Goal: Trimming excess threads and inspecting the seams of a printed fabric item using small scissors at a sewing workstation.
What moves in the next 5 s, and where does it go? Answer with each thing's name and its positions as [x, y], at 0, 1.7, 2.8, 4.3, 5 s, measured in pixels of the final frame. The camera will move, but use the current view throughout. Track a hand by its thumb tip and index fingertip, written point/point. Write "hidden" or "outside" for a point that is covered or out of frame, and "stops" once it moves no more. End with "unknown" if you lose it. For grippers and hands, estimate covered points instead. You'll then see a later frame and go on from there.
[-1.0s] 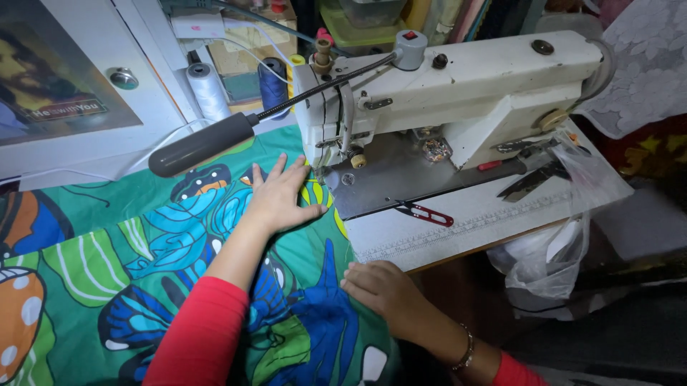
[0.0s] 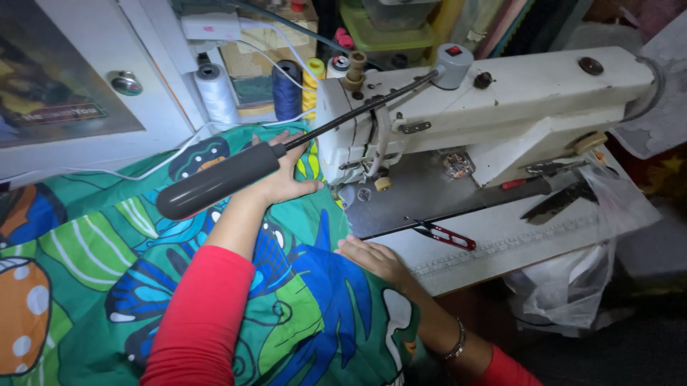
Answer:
green butterfly-print fabric: [199, 268] [156, 274] [155, 309] [173, 335] [178, 315]
right hand: [343, 289]/[336, 252] [375, 287]/[347, 271] [392, 339]/[394, 328] [370, 383]/outside [372, 385]/[366, 378]

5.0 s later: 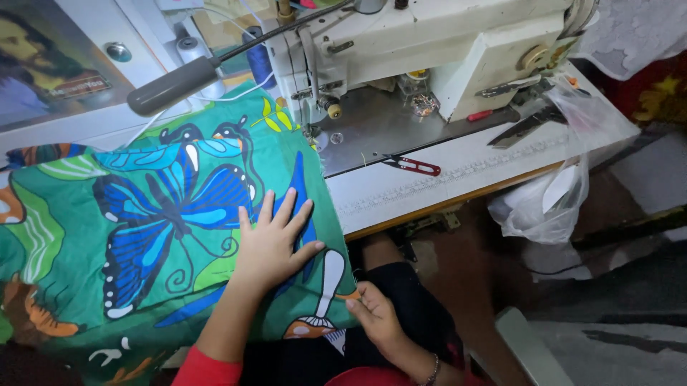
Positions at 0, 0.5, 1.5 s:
green butterfly-print fabric: [172, 236] [173, 223] [178, 218]
left hand: [323, 244]/[310, 201] [321, 214]/[312, 176] [304, 184]/[299, 178]
right hand: [348, 300]/[345, 296] [351, 252]/[342, 238] [349, 263]/[352, 250]

